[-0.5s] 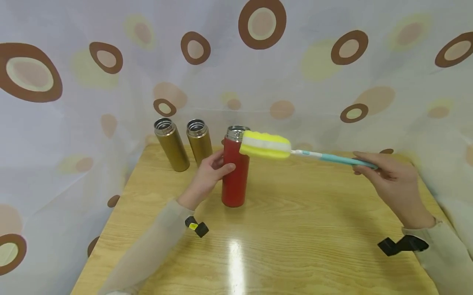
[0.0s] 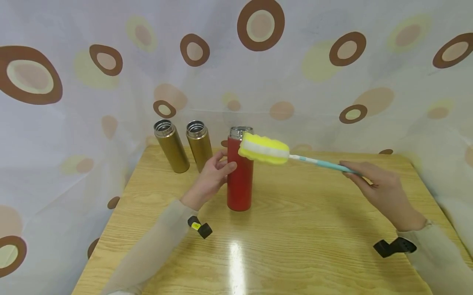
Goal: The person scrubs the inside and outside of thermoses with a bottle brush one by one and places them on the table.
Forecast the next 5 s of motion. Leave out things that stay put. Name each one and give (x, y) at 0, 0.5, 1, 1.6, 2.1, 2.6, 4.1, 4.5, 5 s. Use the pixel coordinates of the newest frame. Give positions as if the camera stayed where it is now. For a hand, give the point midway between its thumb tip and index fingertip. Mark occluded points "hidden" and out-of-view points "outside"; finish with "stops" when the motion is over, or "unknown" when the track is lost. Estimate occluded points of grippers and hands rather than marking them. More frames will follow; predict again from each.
red thermos: (240, 170) (239, 165) (236, 160) (238, 169) (241, 173) (242, 173) (239, 169) (242, 172) (244, 174)
bottle brush with yellow sponge and teal handle: (305, 160) (297, 175) (293, 194) (297, 181) (300, 158) (301, 155) (294, 178) (298, 158) (298, 154)
left hand: (242, 158) (240, 151) (236, 147) (243, 152) (245, 152) (245, 152) (243, 149) (246, 151) (246, 152)
right hand: (346, 172) (339, 180) (334, 192) (339, 184) (344, 173) (342, 171) (332, 186) (332, 171) (331, 167)

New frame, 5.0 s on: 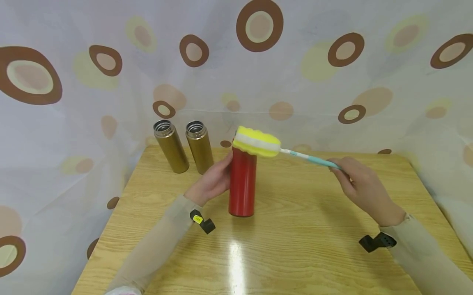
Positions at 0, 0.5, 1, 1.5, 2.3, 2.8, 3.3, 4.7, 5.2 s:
red thermos: (243, 174) (240, 167) (235, 161) (237, 167) (244, 174) (244, 174) (240, 168) (244, 174) (241, 172)
bottle brush with yellow sponge and teal handle: (296, 154) (290, 172) (289, 196) (297, 170) (295, 153) (296, 155) (289, 179) (298, 152) (291, 163)
left hand: (245, 152) (241, 146) (234, 141) (239, 146) (247, 153) (244, 153) (241, 147) (245, 152) (244, 149)
right hand: (330, 167) (326, 180) (324, 192) (331, 180) (330, 168) (329, 171) (325, 185) (332, 170) (327, 172)

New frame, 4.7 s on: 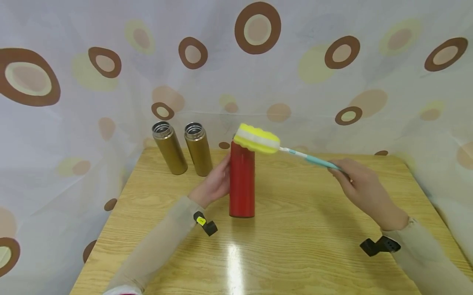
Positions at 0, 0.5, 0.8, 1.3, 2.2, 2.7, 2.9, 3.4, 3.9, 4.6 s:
red thermos: (242, 175) (240, 173) (239, 171) (238, 167) (241, 174) (240, 175) (239, 172) (236, 168) (236, 167) (240, 174)
bottle brush with yellow sponge and teal handle: (296, 153) (289, 164) (287, 175) (286, 197) (294, 154) (291, 158) (289, 167) (287, 188) (288, 197) (301, 161)
left hand: (243, 153) (243, 150) (241, 148) (238, 145) (242, 151) (243, 148) (241, 147) (237, 145) (239, 144) (241, 151)
right hand: (330, 170) (325, 172) (322, 180) (322, 193) (329, 168) (326, 169) (326, 174) (323, 186) (324, 191) (334, 172)

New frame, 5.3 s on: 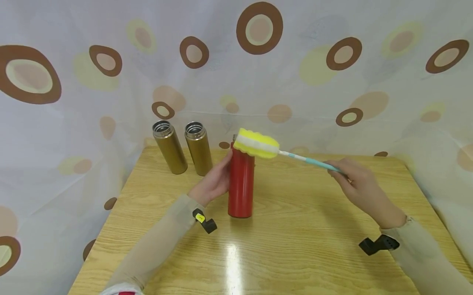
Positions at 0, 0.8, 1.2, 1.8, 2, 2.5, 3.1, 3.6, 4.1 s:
red thermos: (242, 176) (238, 172) (237, 169) (237, 173) (239, 175) (242, 178) (238, 169) (238, 168) (239, 161)
bottle brush with yellow sponge and teal handle: (296, 157) (286, 194) (287, 203) (299, 169) (296, 166) (291, 163) (286, 198) (291, 205) (303, 192)
left hand: (246, 151) (238, 146) (237, 144) (239, 145) (242, 145) (245, 148) (239, 143) (236, 143) (241, 146)
right hand: (329, 170) (320, 191) (320, 198) (331, 178) (329, 175) (323, 172) (319, 193) (323, 196) (341, 191)

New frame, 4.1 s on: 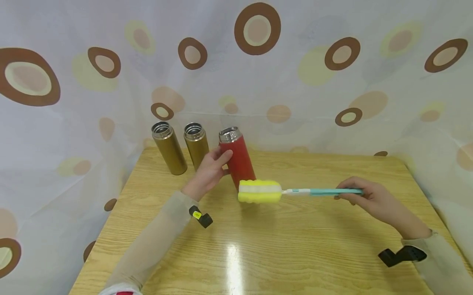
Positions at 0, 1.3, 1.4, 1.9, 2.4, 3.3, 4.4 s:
red thermos: (238, 161) (236, 154) stops
bottle brush with yellow sponge and teal handle: (302, 192) (328, 177) (330, 175) (330, 181) (331, 181) (338, 188) (381, 195)
left hand: (240, 146) (241, 143) (242, 142) (241, 140) (241, 139) (235, 158) (234, 182)
right hand: (341, 191) (355, 200) (355, 200) (356, 204) (357, 204) (365, 211) (402, 222)

